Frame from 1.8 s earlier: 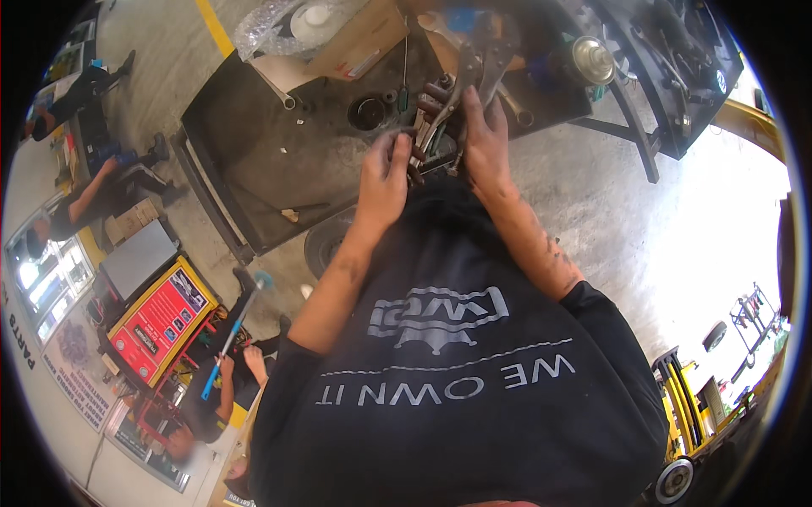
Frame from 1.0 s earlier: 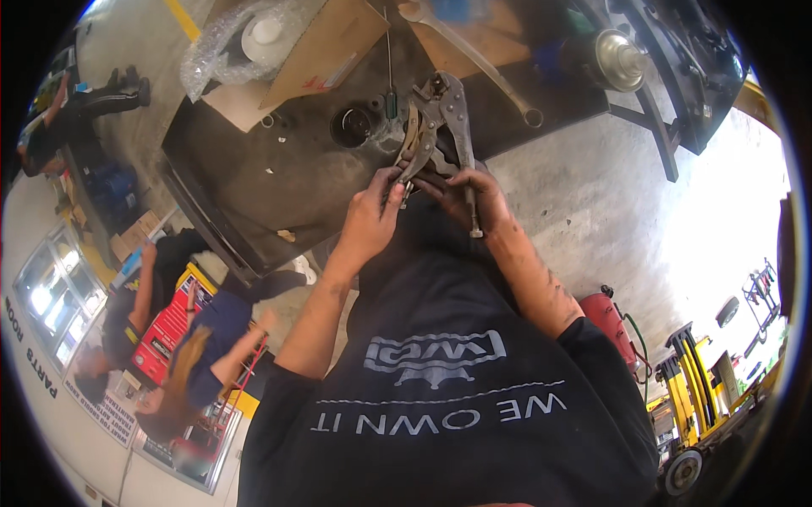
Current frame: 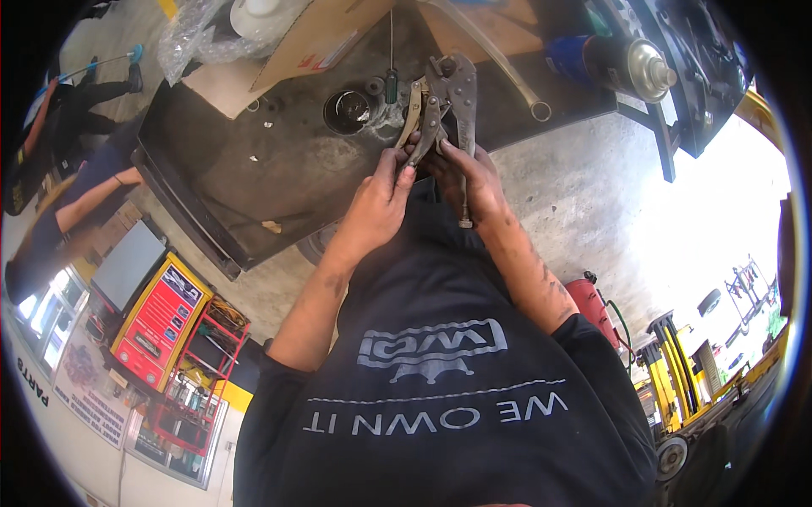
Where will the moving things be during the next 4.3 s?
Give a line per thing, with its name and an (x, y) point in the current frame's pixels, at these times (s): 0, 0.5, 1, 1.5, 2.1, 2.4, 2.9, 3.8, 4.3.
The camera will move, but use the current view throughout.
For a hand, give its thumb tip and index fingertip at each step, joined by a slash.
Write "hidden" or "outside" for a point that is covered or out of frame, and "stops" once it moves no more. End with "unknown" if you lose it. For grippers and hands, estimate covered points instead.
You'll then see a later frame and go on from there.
dark grey locking pliers: (452, 112) (452, 111) (451, 112) (449, 112) (452, 111) (452, 116) (454, 106) (449, 71) (449, 71)
shiny silver locking pliers: (412, 122) (409, 124) (407, 128) (407, 126) (404, 120) (403, 122) (401, 109) (398, 82) (398, 83)
left hand: (412, 166)/(406, 160) (419, 167)/(410, 168) (430, 170)/(420, 172) (432, 173)/(423, 175) (402, 168)/(399, 181) (410, 173)/(406, 182) (415, 160)/(411, 153) (416, 134)/(413, 126) (425, 135)/(411, 120)
right hand: (448, 142)/(425, 133) (452, 134)/(424, 132) (443, 133)/(421, 134) (433, 134)/(418, 139) (448, 136)/(426, 135) (447, 139)/(422, 136) (450, 117)/(426, 117) (442, 96)/(422, 95) (442, 91)/(425, 95)

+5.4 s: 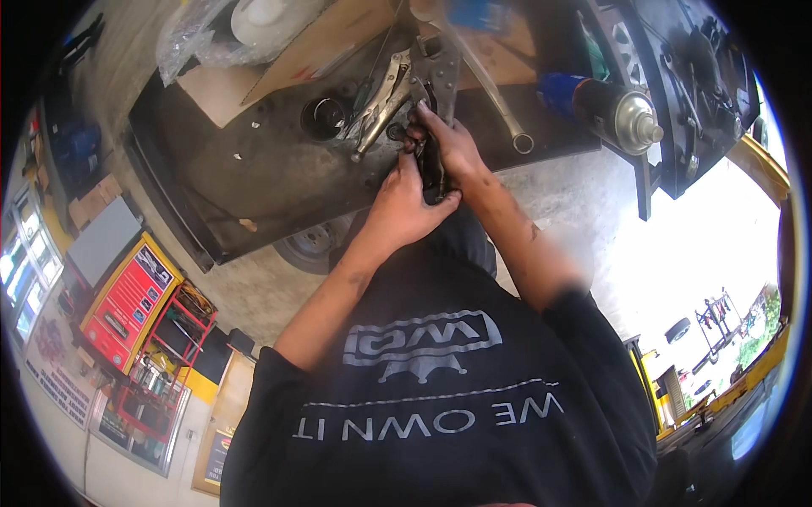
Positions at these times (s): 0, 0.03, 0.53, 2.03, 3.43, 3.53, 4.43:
dark grey locking pliers: (438, 96) (438, 96) (436, 96) (494, 204) (439, 55) (439, 68) (467, 124)
shiny silver locking pliers: (386, 99) (386, 98) (392, 86) (326, 245) (390, 78) (392, 80) (338, 191)
left hand: (453, 195)/(412, 142) (452, 195)/(412, 142) (398, 132)/(389, 104) (304, 298)/(291, 227) (417, 114)/(398, 90) (419, 119)/(401, 90) (327, 236)/(360, 228)
right hand: (420, 106)/(415, 120) (420, 106)/(415, 119) (433, 99)/(417, 114) (503, 255)/(500, 206) (462, 123)/(472, 79) (461, 124)/(478, 80) (478, 171)/(506, 111)

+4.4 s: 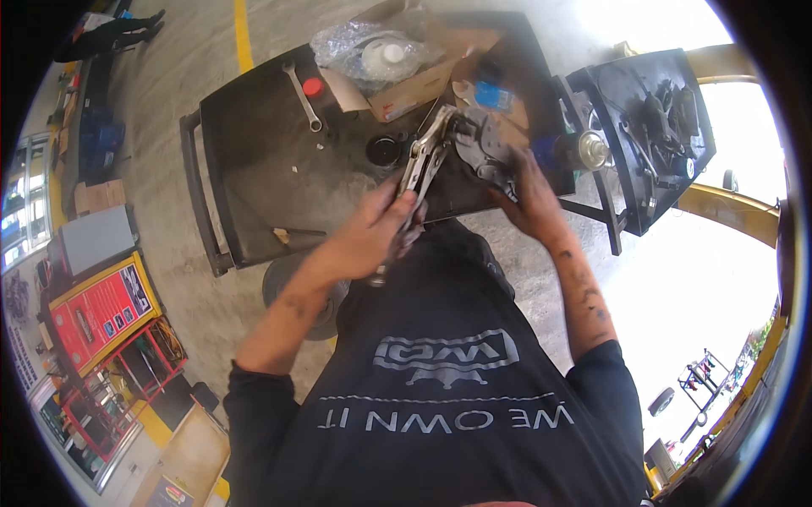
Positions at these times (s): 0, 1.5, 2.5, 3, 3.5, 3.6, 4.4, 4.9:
dark grey locking pliers: (488, 155) (470, 143) (492, 201) (487, 192) (478, 157) (478, 157) hidden hidden
shiny silver locking pliers: (421, 162) (422, 134) (431, 159) (434, 166) (444, 178) (468, 176) (484, 148) (479, 140)
left hand: (408, 189)/(425, 196) (426, 178)/(411, 143) (433, 202)/(436, 197) (436, 207)/(440, 197) (425, 189)/(448, 197) (451, 191)/(452, 184) (467, 128)/(464, 99) (463, 123)/(447, 105)
right hand: (494, 189)/(513, 144) (473, 180)/(489, 151) (469, 225)/(486, 221) (475, 228)/(496, 204) (477, 160)/(442, 150) (495, 157)/(440, 155) (507, 140)/(476, 153) (497, 132)/(468, 151)

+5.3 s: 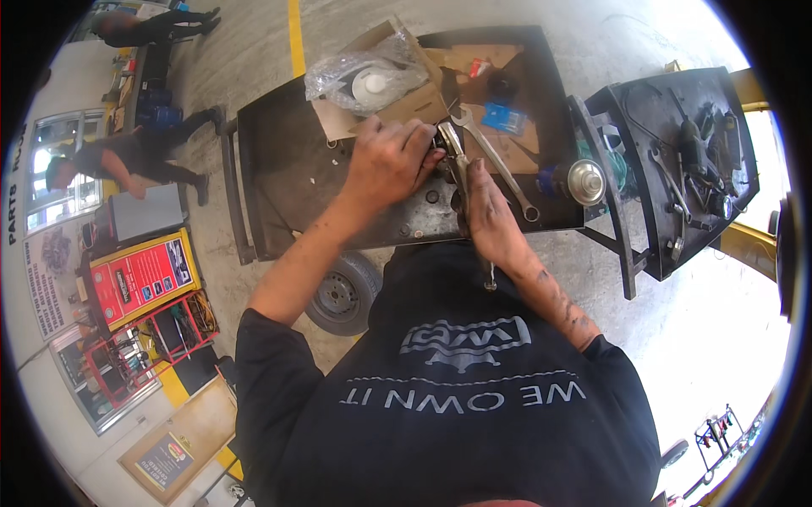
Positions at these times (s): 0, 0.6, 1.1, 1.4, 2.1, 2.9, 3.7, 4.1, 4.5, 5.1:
shiny silver locking pliers: (459, 171) (470, 174) (474, 172) (469, 169) (467, 169) (464, 186) (424, 199) (412, 234) (418, 246) (449, 223)
left hand: (440, 150)/(433, 130) (451, 143)/(444, 138) (449, 155)/(445, 131) (448, 151)/(437, 132) (445, 152)/(434, 138) (429, 162)/(413, 153) (384, 182)/(379, 181) (391, 207)/(384, 198) (399, 219)/(393, 208) (430, 184)/(422, 181)
right hand: (478, 165)/(460, 182) (484, 170)/(469, 180) (489, 167)/(469, 182) (488, 162)/(469, 171) (481, 164)/(465, 182) (475, 202)/(471, 168) (425, 211)/(426, 198) (419, 221)/(409, 244) (428, 235)/(413, 250) (457, 215)/(438, 227)

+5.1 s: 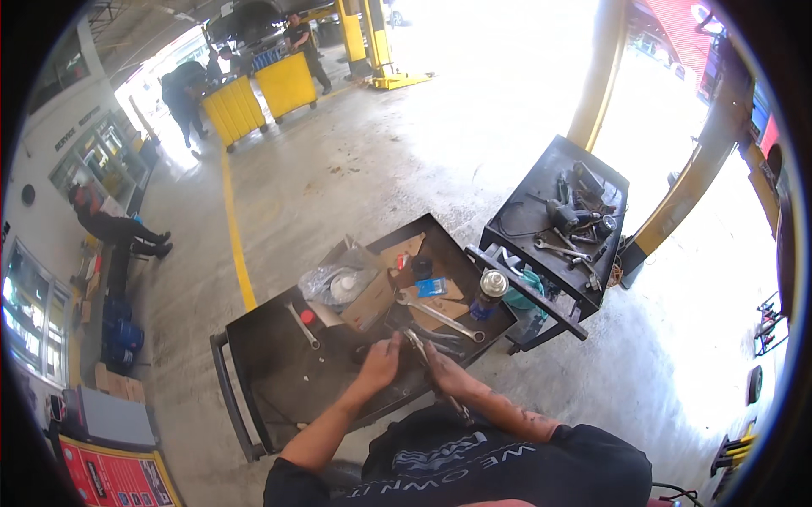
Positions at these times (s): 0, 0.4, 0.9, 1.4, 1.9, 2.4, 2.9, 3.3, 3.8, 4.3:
shiny silver locking pliers: (426, 357) (432, 352) (434, 363) (449, 359) (445, 352) (440, 353) (424, 353) (420, 345) (431, 332) (439, 326)
aerosol spray can: (490, 292) (490, 292) (490, 292) (490, 292) (490, 292) (490, 292) (490, 292) (491, 285) (484, 310) (470, 313)
left hand: (403, 339)/(396, 344) (413, 336)/(402, 334) (419, 342)/(412, 331) (431, 342)/(424, 325) (420, 331)/(417, 336) (359, 369)/(349, 374) (435, 369)/(434, 372) (429, 361)/(429, 363) (438, 352)/(436, 354) (446, 343)/(443, 340)
right hand: (429, 346)/(420, 368) (436, 338)/(424, 355) (439, 345)/(424, 361) (455, 337)/(438, 363) (448, 330)/(437, 358) (438, 332)/(422, 357) (431, 345)/(423, 358) (480, 291)/(508, 259) (475, 328)/(476, 290) (467, 328)/(460, 300)

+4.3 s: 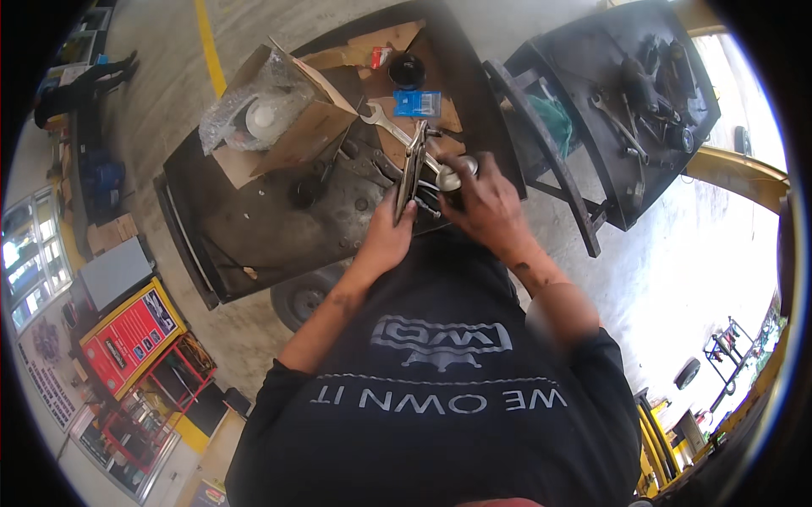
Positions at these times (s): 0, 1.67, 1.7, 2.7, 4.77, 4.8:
shiny silver locking pliers: (411, 172) (383, 206) (381, 210) (345, 281) (320, 443) (319, 449)
aerosol spray can: (457, 181) (494, 122) (487, 122) (483, 142) hidden hidden
left hand: (414, 203)/(413, 193) (373, 231)/(394, 231) (370, 234)/(394, 232) (361, 297)/(349, 286) (448, 418)/(452, 410) (448, 417)/(451, 409)
right hand: (447, 197)/(446, 157) (477, 134)/(511, 87) (473, 130)/(504, 83) (564, 133)/(604, 90) (322, 442)/(318, 437) (321, 450)/(317, 444)

